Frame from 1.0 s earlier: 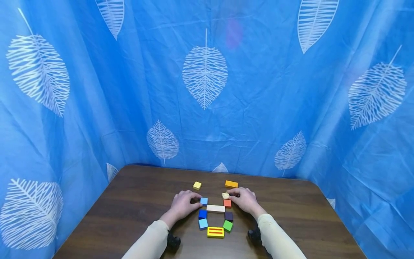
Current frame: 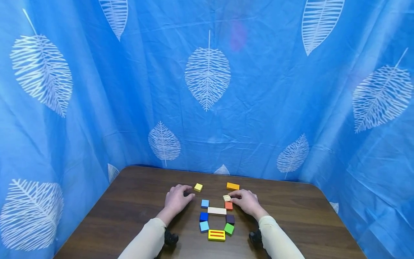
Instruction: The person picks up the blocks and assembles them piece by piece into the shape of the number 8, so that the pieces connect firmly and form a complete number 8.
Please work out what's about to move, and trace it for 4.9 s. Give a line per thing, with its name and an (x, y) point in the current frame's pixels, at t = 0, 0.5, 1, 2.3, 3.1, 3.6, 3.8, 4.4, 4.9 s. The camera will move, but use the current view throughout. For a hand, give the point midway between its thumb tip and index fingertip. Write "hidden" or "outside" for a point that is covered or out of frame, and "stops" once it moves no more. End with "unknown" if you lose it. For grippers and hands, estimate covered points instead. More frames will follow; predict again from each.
yellow square block: (199, 187) (198, 187) (199, 185) (198, 186) (206, 193) stops
left hand: (194, 193) (197, 190) (199, 189) (196, 187) (204, 193) stops

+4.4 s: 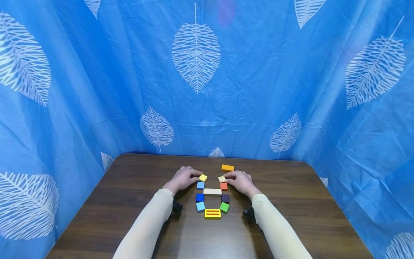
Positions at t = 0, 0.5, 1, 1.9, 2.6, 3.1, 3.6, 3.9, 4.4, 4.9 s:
right hand: (225, 179) (225, 179) (225, 179) (225, 179) (226, 179) (226, 179) (227, 178) (231, 174) (234, 169) (233, 170)

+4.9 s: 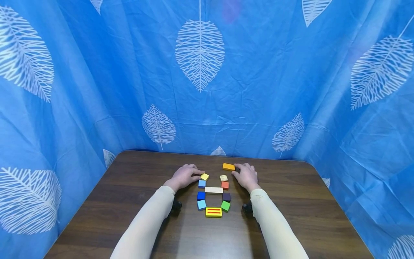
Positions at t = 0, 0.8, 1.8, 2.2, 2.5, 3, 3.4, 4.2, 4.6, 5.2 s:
orange rectangular block: (229, 167) (228, 167) (229, 167) (229, 167) (229, 167) (229, 169) (231, 170) (232, 172) (230, 171) (219, 169)
right hand: (235, 169) (235, 171) (235, 171) (235, 171) (235, 171) (236, 172) (238, 173) (240, 175) (238, 174) (226, 170)

